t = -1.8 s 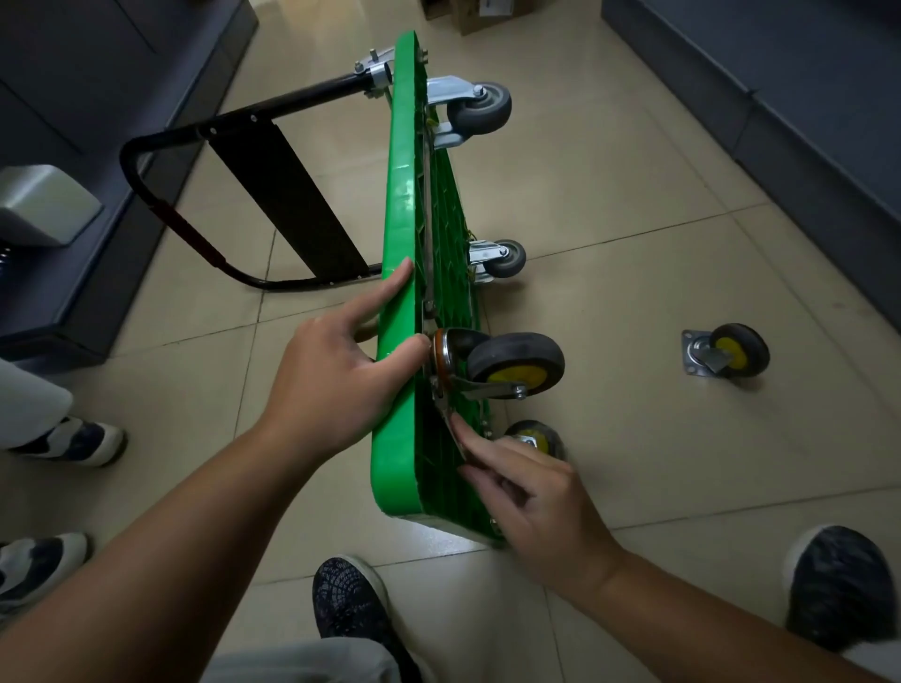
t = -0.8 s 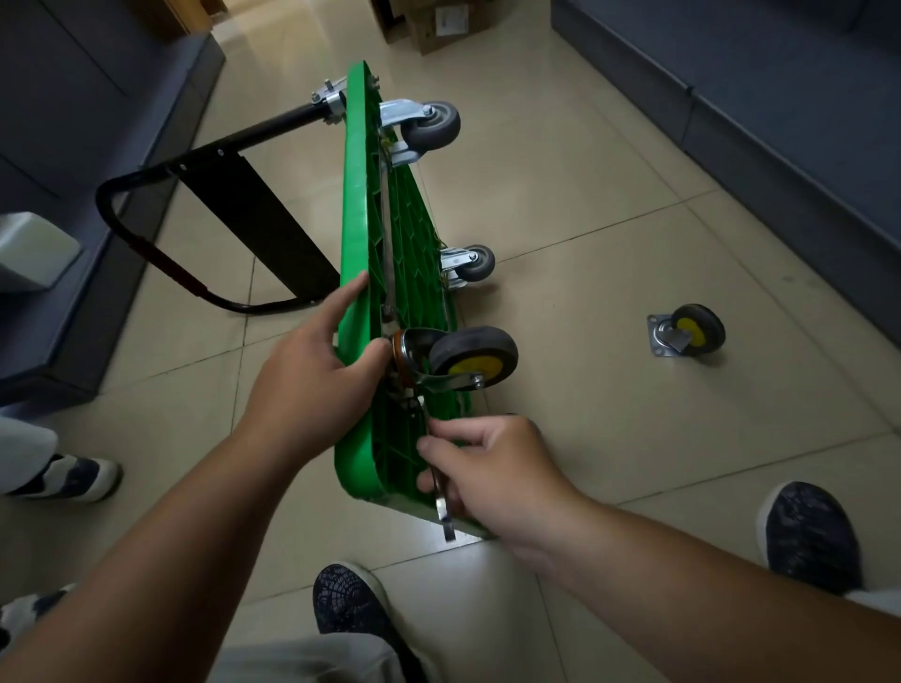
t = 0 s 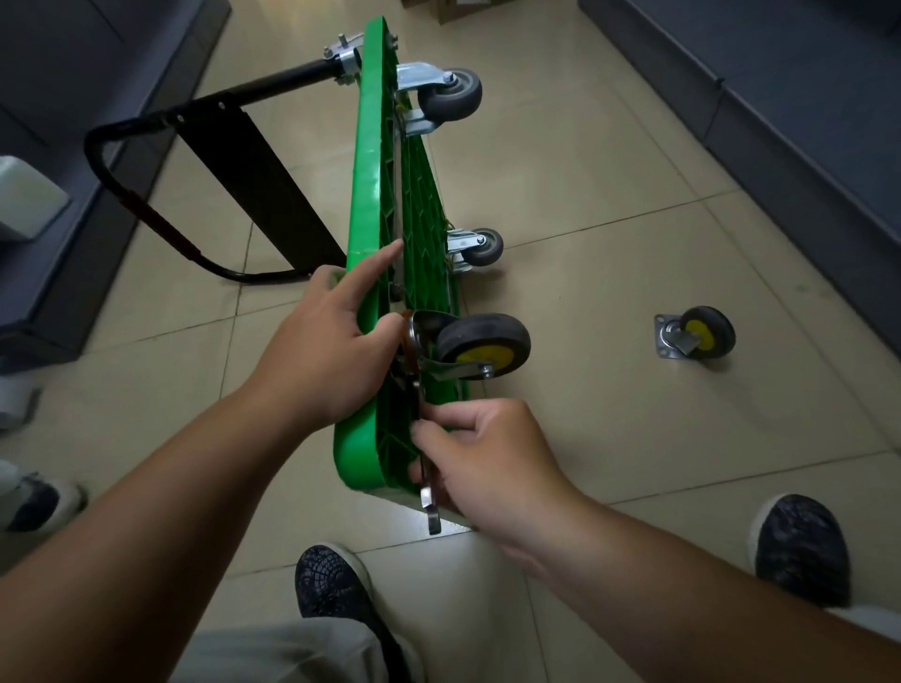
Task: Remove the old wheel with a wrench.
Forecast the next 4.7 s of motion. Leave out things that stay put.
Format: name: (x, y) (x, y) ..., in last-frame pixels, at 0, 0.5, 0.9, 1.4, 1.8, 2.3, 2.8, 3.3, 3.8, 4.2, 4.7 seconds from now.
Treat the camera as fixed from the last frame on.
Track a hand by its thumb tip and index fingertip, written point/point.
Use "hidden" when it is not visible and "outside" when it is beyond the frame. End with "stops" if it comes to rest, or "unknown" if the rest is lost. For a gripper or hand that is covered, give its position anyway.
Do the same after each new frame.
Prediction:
silver open-end wrench: (424, 453) (425, 455) (514, 502) (454, 442) (440, 441) (433, 454) (442, 426) (488, 483) (456, 433) (429, 467) (446, 427)
right hand: (410, 425)/(398, 426) (410, 450)/(411, 460) (524, 528)/(503, 487) (456, 448)/(437, 425) (422, 407)/(413, 429) (422, 457)/(403, 421) (446, 443)/(443, 397) (471, 468)/(463, 432) (422, 401)/(425, 416) (417, 434)/(394, 418) (455, 446)/(447, 402)

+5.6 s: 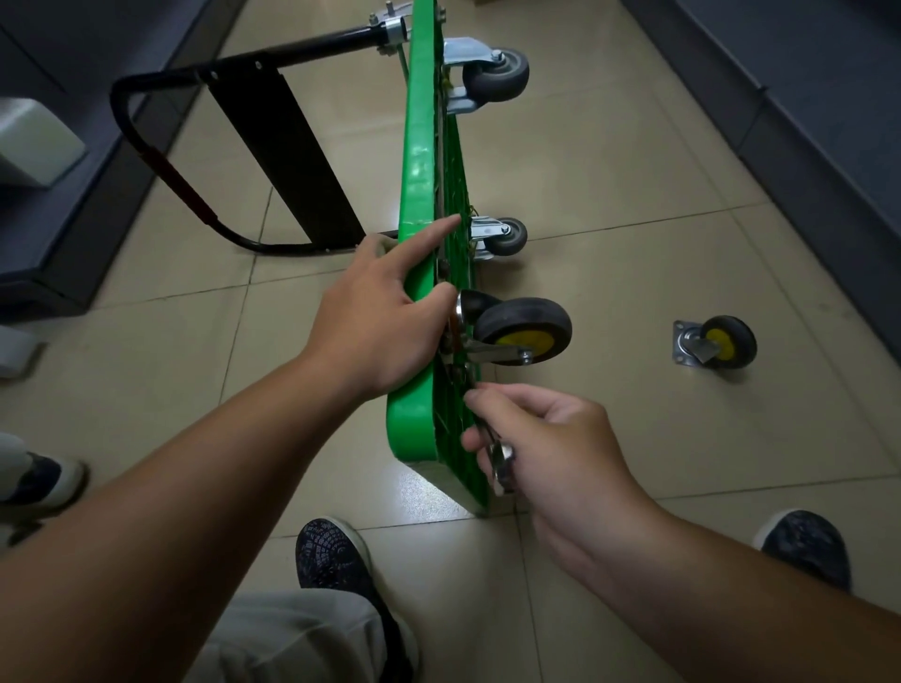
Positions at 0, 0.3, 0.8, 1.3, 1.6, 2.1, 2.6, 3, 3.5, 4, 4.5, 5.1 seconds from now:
silver open-end wrench: (489, 437) (474, 436) (470, 459) (475, 417) (480, 403) (522, 492) (504, 446) (478, 446) (481, 437) (485, 414) (514, 450) (489, 418)
left hand: (445, 272)/(452, 200) (445, 274)/(455, 198) (446, 275)/(456, 200) (443, 277)/(456, 202) (446, 277)/(456, 203) (448, 273)/(454, 201) (448, 269)/(454, 203) (448, 269)/(454, 201) (444, 273)/(454, 202) (444, 278)/(456, 203) (444, 275)/(416, 184) (443, 274)/(418, 185)
right hand: (471, 396)/(468, 389) (454, 396)/(447, 391) (453, 439)/(447, 407) (485, 445)/(480, 393) (486, 416)/(475, 375) (512, 493)/(495, 422) (486, 407)/(482, 386) (458, 399)/(443, 388) (474, 444)/(467, 399) (495, 427)/(476, 411) (487, 412)/(485, 387) (458, 376)/(455, 383)

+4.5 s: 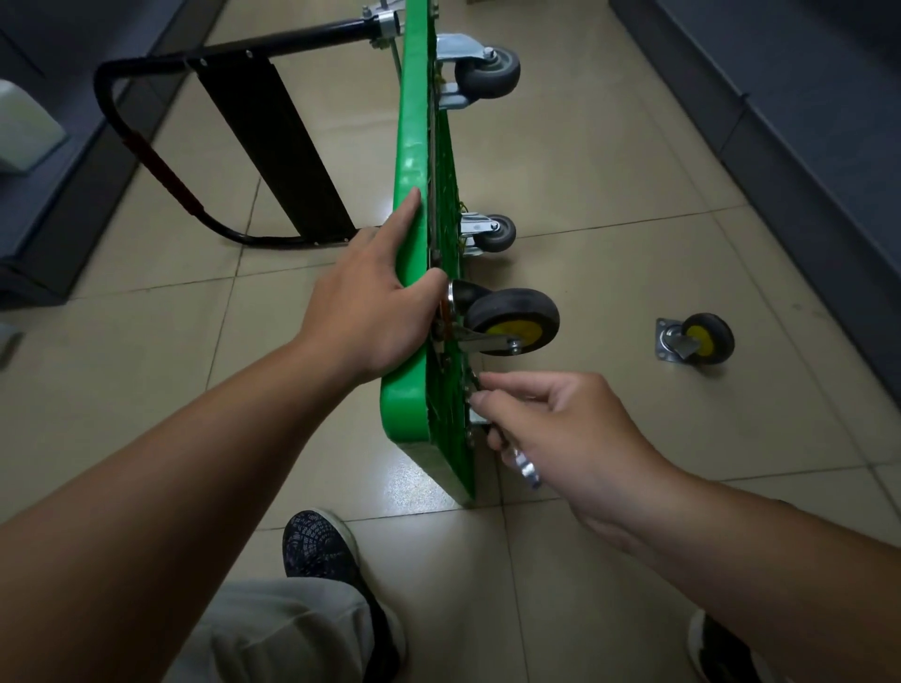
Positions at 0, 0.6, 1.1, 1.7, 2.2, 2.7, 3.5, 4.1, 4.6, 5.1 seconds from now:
silver open-end wrench: (504, 434) (479, 403) (463, 429) (505, 474) (467, 449) (463, 418) (469, 391) (483, 407) (524, 453) (458, 288)
green platform cart with black handle: (428, 239) (427, 240) (431, 236) (431, 235) (427, 238) (427, 239) (431, 231) (433, 230) (424, 236) (379, 253)
left hand: (437, 263)/(411, 173) (437, 262)/(413, 175) (439, 264)/(417, 174) (440, 263)/(416, 171) (436, 261)/(409, 176) (438, 261)/(412, 176) (441, 268)/(418, 175) (442, 265)/(419, 173) (432, 288)/(404, 182) (330, 366)/(341, 247)
right hand: (478, 396)/(475, 374) (450, 362)/(446, 369) (452, 424)/(452, 396) (486, 471)/(487, 392) (456, 414)/(474, 415) (440, 369)/(445, 364) (472, 406)/(463, 381) (489, 426)/(474, 400) (547, 499)/(521, 455) (465, 314)/(451, 291)

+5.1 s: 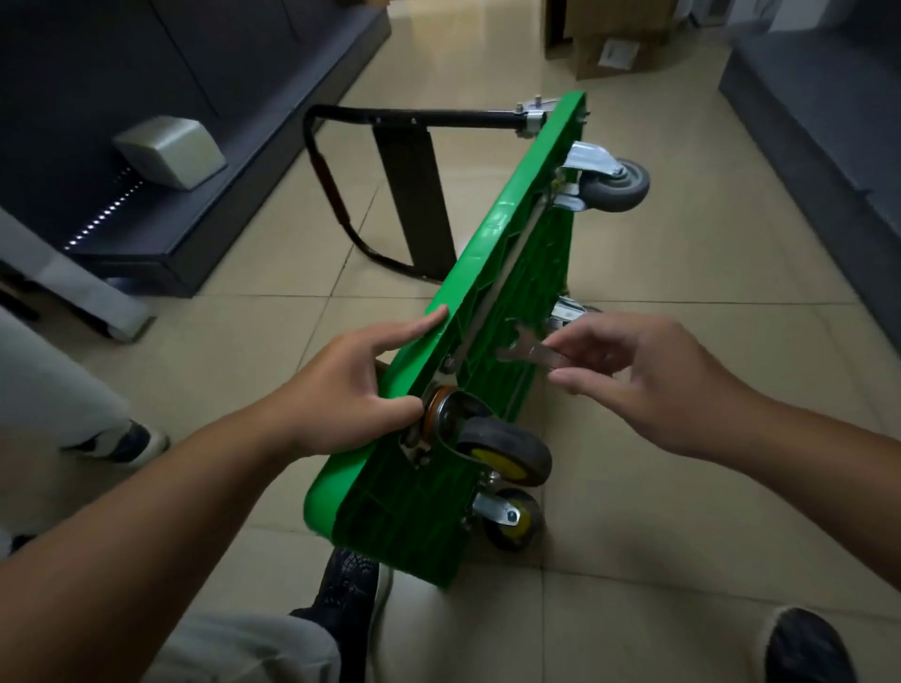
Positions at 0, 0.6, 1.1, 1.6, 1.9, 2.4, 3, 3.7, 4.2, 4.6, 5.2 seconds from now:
silver open-end wrench: (549, 356) (459, 338) (462, 344) (455, 356) (445, 362) (443, 356) (443, 362) (448, 344) (428, 319) (445, 318) (452, 358)
green platform cart with black handle: (481, 313) (451, 304) (455, 304) (460, 315) (453, 317) (443, 317) (449, 318) (445, 321) (450, 339) (448, 321) (449, 318)
left hand: (422, 403)/(451, 303) (388, 337)/(402, 267) (379, 336)/(412, 268) (384, 367)/(421, 294) (372, 365)/(410, 295) (372, 355)/(406, 297) (372, 361)/(407, 299) stops
right hand: (551, 380)/(543, 358) (467, 341)/(450, 332) (464, 344)/(446, 340) (461, 353)/(458, 342) (442, 364)/(450, 358) (436, 359)/(459, 349) (434, 364)/(468, 362) (432, 346)/(492, 330) (424, 321)/(451, 267) (428, 334)/(472, 283) (443, 362)/(480, 357)

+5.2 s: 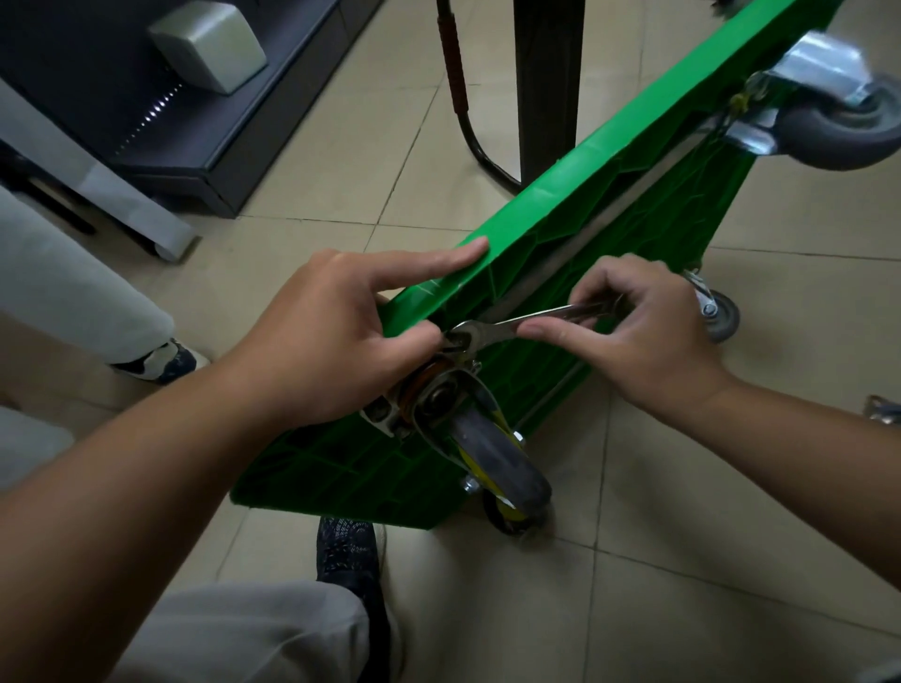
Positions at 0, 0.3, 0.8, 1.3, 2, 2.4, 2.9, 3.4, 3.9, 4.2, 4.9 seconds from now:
silver open-end wrench: (535, 320) (535, 324) (505, 337) (537, 273) (553, 285) (549, 314) (523, 350) (525, 318) (512, 268) (501, 272) (553, 318)
green platform cart with black handle: (546, 268) (544, 268) (540, 270) (544, 271) (554, 263) (553, 267) (554, 268) (553, 267) (546, 300) (547, 310) (555, 269)
left hand: (439, 323)/(492, 236) (436, 322)/(492, 235) (436, 320)/(491, 237) (441, 323)/(497, 238) (450, 322)/(495, 235) (441, 323)/(491, 241) (447, 323)/(494, 236) (445, 322)/(502, 234) (446, 324)/(501, 246) (449, 325)/(506, 249) (448, 324)/(499, 242)
right hand: (525, 326)/(573, 320) (530, 322)/(567, 322) (513, 332)/(529, 337) (513, 282)/(594, 226) (534, 311)/(581, 248) (549, 312)/(584, 309) (530, 345)/(550, 353) (527, 310)/(558, 307) (499, 259)/(544, 195) (512, 267)/(519, 191) (566, 308)/(591, 317)

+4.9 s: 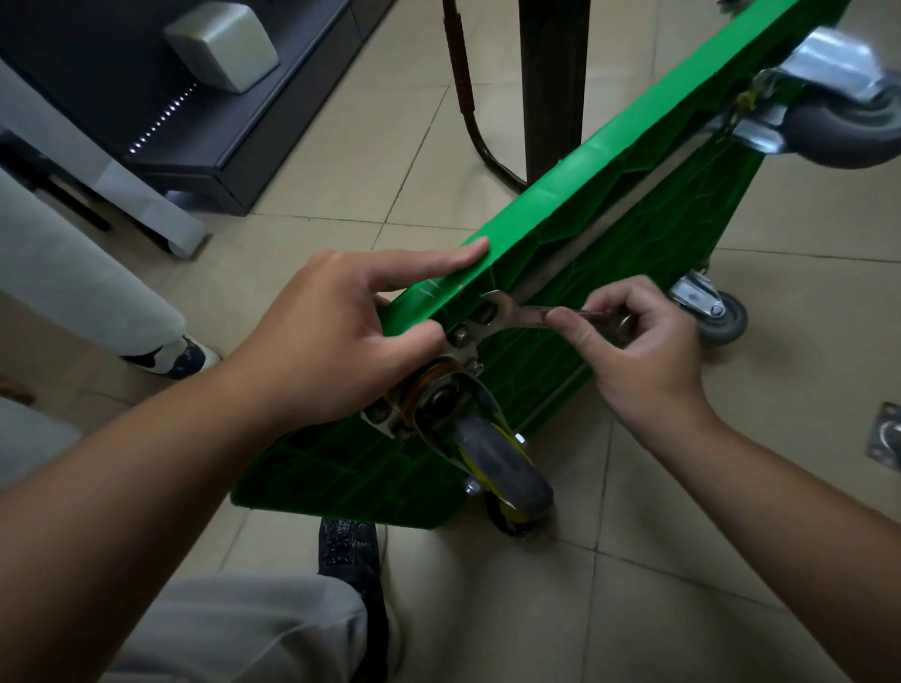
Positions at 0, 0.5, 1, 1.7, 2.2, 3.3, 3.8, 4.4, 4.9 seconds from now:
silver open-end wrench: (549, 317) (526, 348) (522, 313) (527, 251) (556, 310) (499, 368) (522, 309) (554, 325) (499, 373)
right hand: (561, 307)/(588, 316) (535, 342)/(556, 350) (524, 305)/(557, 291) (500, 270)/(544, 194) (572, 299)/(586, 305) (501, 363)/(507, 376) (524, 299)/(554, 287) (566, 315)/(589, 312) (502, 367)/(507, 380)

